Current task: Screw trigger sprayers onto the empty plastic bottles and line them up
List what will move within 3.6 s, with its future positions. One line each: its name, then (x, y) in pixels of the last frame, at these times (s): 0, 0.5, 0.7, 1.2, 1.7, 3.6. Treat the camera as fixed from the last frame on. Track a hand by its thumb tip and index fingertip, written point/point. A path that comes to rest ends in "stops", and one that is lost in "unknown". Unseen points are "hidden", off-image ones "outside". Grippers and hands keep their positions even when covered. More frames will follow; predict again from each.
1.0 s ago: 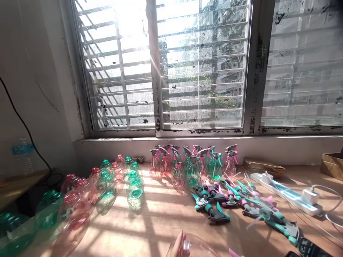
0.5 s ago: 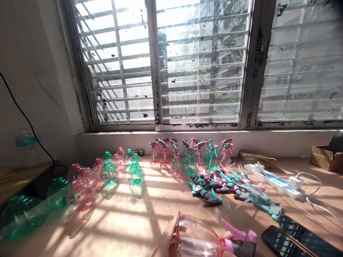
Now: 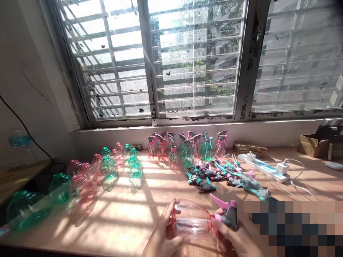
right hand: (213, 222)/(213, 221) (212, 227)/(221, 245) (214, 226)/(219, 243) (214, 226)/(219, 242) (213, 225)/(218, 242) (213, 224)/(216, 232)

